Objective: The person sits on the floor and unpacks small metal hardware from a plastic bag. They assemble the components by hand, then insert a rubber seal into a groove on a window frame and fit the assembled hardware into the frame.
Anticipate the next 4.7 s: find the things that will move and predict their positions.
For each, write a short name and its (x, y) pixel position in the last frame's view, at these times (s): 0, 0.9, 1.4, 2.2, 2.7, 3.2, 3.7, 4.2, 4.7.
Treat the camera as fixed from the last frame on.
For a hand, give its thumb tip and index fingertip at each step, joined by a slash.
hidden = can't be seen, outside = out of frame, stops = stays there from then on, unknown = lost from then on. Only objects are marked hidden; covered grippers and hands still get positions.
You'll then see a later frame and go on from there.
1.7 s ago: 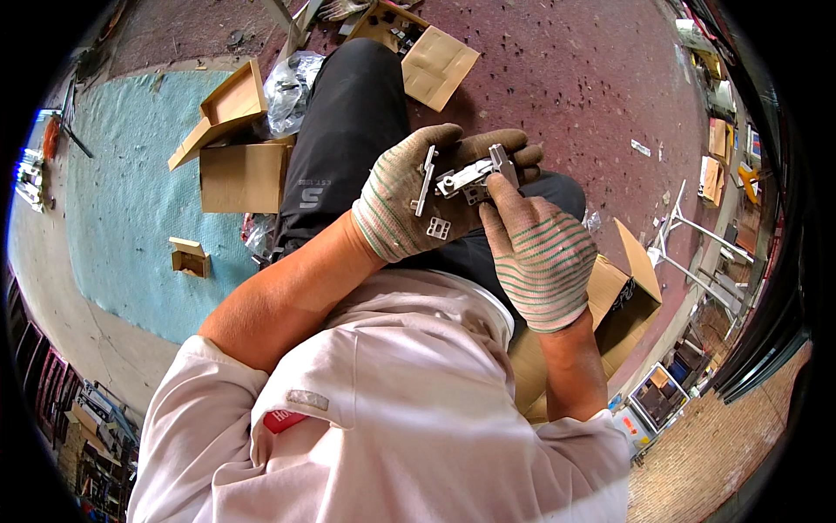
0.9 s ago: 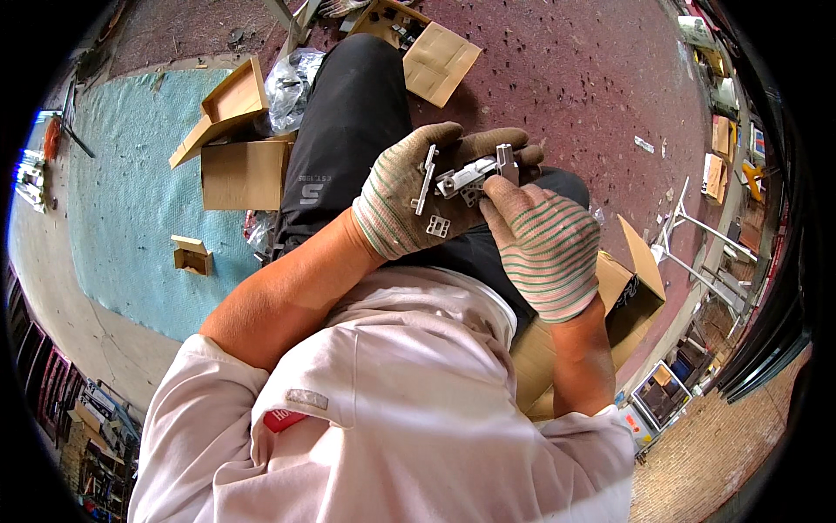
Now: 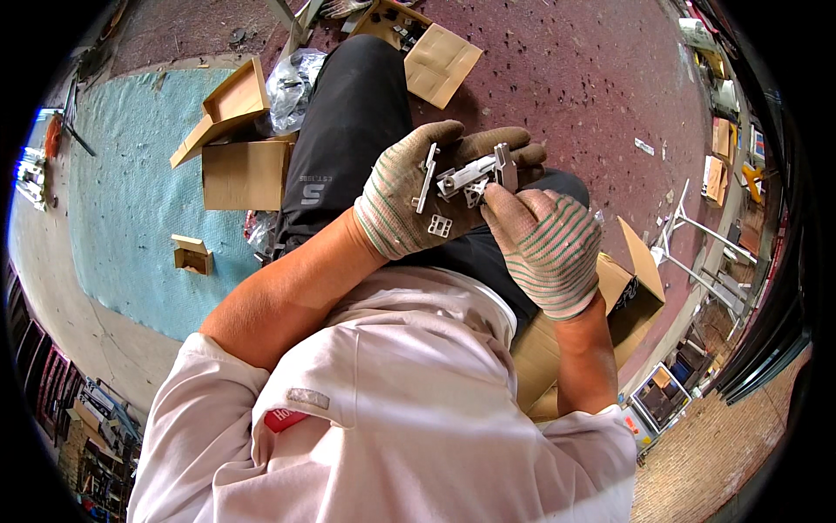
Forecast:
small metal clip: hidden hidden (465, 214) (548, 229) (512, 220) (484, 214) (480, 219) (526, 214) (515, 170)
small metal clip: hidden hidden hidden hidden hidden (452, 187) (454, 196) (476, 193) (554, 170)
right hand: (494, 213)/(495, 195) (463, 231)/(468, 200) (461, 226)/(479, 206) (577, 238)/(538, 210) (486, 187)/(483, 152) (459, 197)/(473, 172) (457, 202)/(471, 184) (486, 200)/(497, 193) (566, 175)/(561, 152)

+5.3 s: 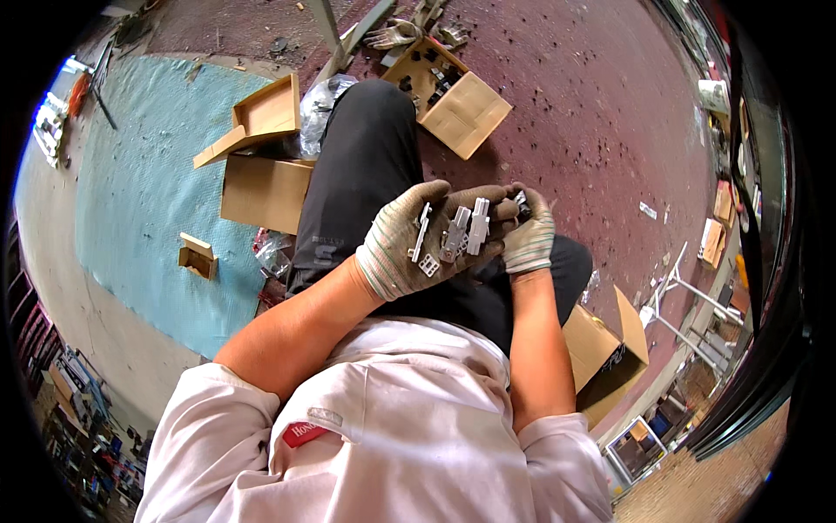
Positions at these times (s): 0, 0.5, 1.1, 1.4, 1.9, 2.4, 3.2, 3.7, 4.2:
handful of silver metal hardware parts: (460, 233) (436, 224) (449, 224) (464, 233) (466, 232) (464, 225) (443, 207) (326, 91) hidden
long silver metal latch bar: (421, 231) (399, 230) (410, 229) (425, 233) (426, 235) (425, 230) (430, 214) hidden hidden
small metal clip: (521, 209) (473, 110) hidden hidden hidden hidden hidden hidden hidden
small metal clip: (520, 197) (464, 96) hidden hidden hidden hidden hidden hidden hidden
left hand: (446, 184)/(502, 192) (419, 173)/(474, 177) (430, 176)/(486, 183) (450, 183)/(505, 192) (451, 184)/(510, 185) (447, 178)/(507, 175) (435, 160)/(468, 165) (313, 48)/(327, 55) (269, 51)/(290, 44)
right hand: (529, 190)/(521, 189) (500, 97)/(478, 101) (491, 193)/(479, 190) (508, 217)/(496, 214) (533, 228)/(522, 219) (459, 280)/(483, 258) (529, 230)/(536, 220) (505, 152)/(504, 154) (492, 114)/(492, 118)

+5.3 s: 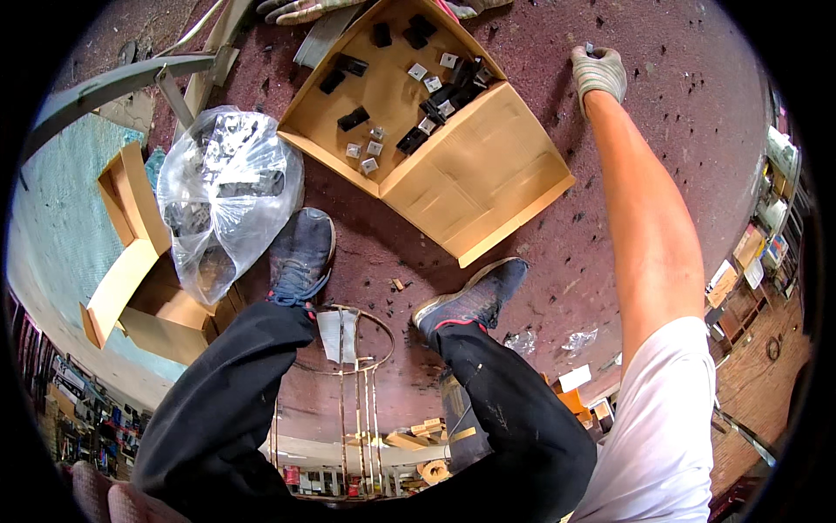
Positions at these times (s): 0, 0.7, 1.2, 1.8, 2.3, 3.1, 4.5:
right hand: (579, 48)/(597, 52) (579, 39)/(588, 36) (517, 114)/(517, 108) (377, 304)/(381, 299) (352, 431)/(355, 406) outside outside

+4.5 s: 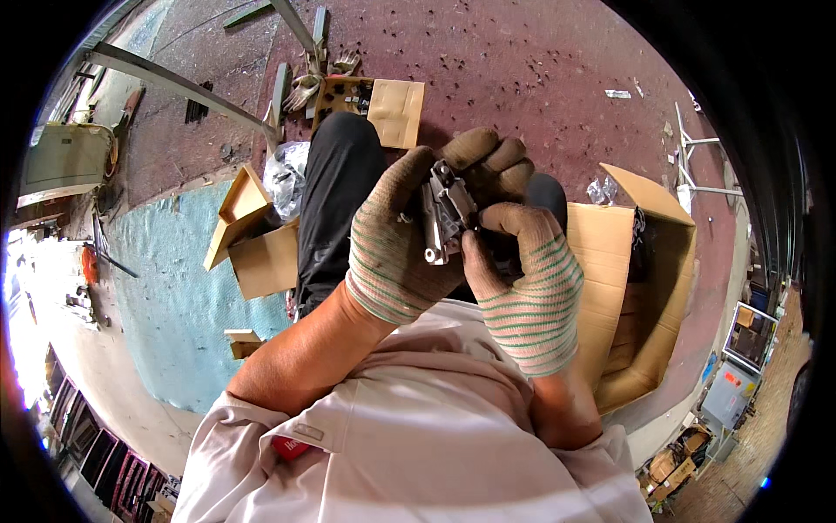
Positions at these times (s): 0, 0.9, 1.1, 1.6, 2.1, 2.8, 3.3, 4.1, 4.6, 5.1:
handful of silver metal hardware parts: (451, 209) (425, 229) (438, 230) (437, 227) (439, 221) (429, 219) (428, 217) (431, 204) (428, 201) (425, 225)
long silver metal latch bar: (432, 222) (401, 241) (412, 242) (415, 240) (416, 241) (410, 242) (398, 242) (410, 235) (412, 230) (472, 220)
left hand: (412, 150)/(486, 133) (387, 155)/(445, 165) (400, 159)/(463, 166) (401, 164)/(462, 168) (398, 166)/(474, 147) (391, 163)/(467, 147) (384, 165)/(466, 154) (393, 161)/(458, 158) (394, 167)/(456, 154) (403, 176)/(442, 180)
right hand: (470, 240)/(491, 216) (485, 241)/(508, 222) (491, 245)/(514, 228) (476, 252)/(493, 227) (444, 261)/(452, 233) (439, 260)/(442, 244) (415, 281)/(418, 260) (422, 261)/(433, 219) (420, 248)/(426, 213) (469, 240)/(485, 205)

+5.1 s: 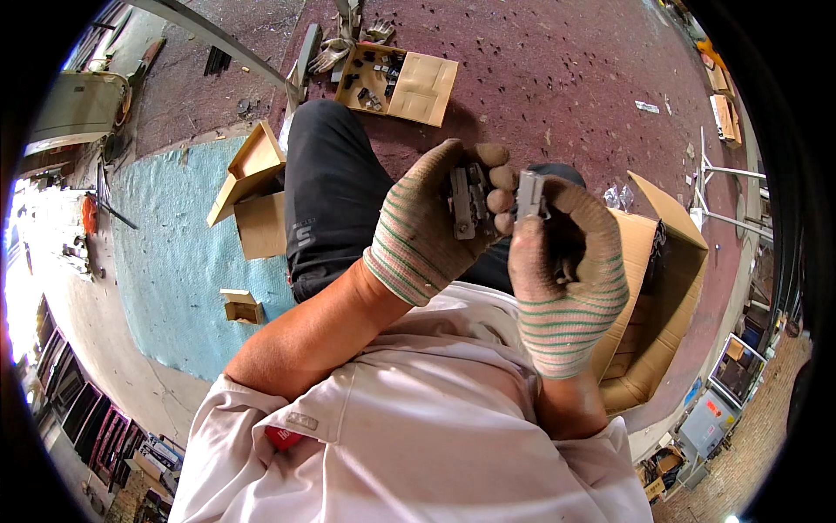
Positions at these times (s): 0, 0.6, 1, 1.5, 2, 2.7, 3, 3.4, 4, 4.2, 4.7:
handful of silver metal hardware parts: (470, 200) (494, 240) (494, 235) (494, 227) (495, 235) (496, 232) hidden hidden hidden hidden hidden
long silver metal latch bar: (529, 203) (521, 224) (546, 218) (549, 224) (553, 221) (553, 219) (554, 224) (559, 249) (558, 255) (557, 252) (553, 245)
small perforated metal plate: hidden hidden hidden (555, 227) (562, 219) (563, 220) (580, 218) (575, 237) (561, 253) (560, 250) (554, 244)
left hand: (453, 145)/(496, 156) (498, 173)/(524, 238) (530, 203)/(534, 240) (538, 225)/(535, 243) (540, 244)/(541, 242) (542, 242)/(543, 244) (545, 244)/(542, 249) (550, 264)/(544, 270) (548, 276)/(545, 276) (547, 273)/(545, 270) (543, 270)/(542, 258)
right hand: (522, 224)/(546, 190) (552, 250)/(540, 218) (560, 245)/(554, 234) (562, 237)/(579, 229) (568, 229)/(578, 227) (568, 230)/(580, 229) (586, 228)/(600, 222) (577, 242)/(590, 233) (576, 275)/(571, 260) (571, 273)/(566, 258) (557, 257)/(572, 247)

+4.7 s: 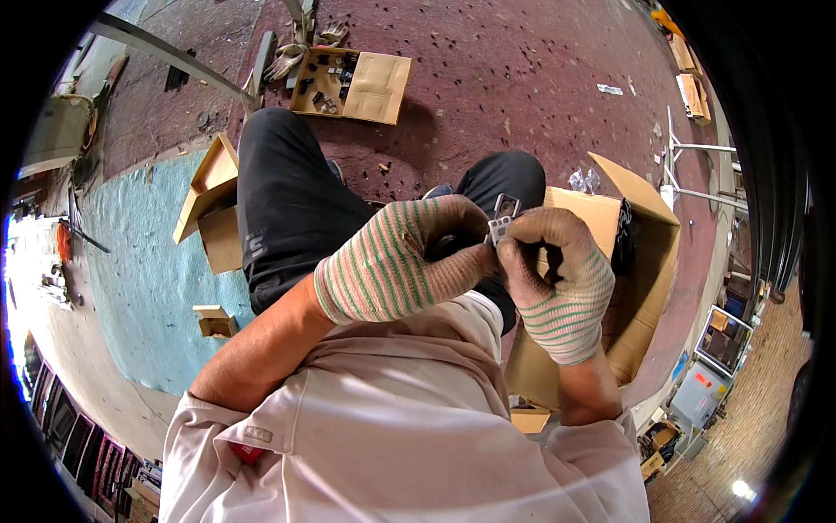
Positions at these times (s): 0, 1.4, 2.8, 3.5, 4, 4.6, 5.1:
long silver metal latch bar: (499, 231) (498, 233) (492, 250) (489, 245) (496, 228) (540, 234) hidden
left hand: (489, 258)/(489, 247) (486, 262)/(480, 247) (491, 241)/(482, 273) (487, 234)/(476, 258) (469, 201)/(469, 243) (404, 136)/(443, 142) (391, 135)/(440, 130)
right hand: (505, 244)/(520, 232) (510, 236)/(529, 188) (507, 240)/(506, 216) (522, 230)/(507, 206) (511, 214)/(506, 202) (569, 226)/(540, 197) (449, 234)/(473, 213)

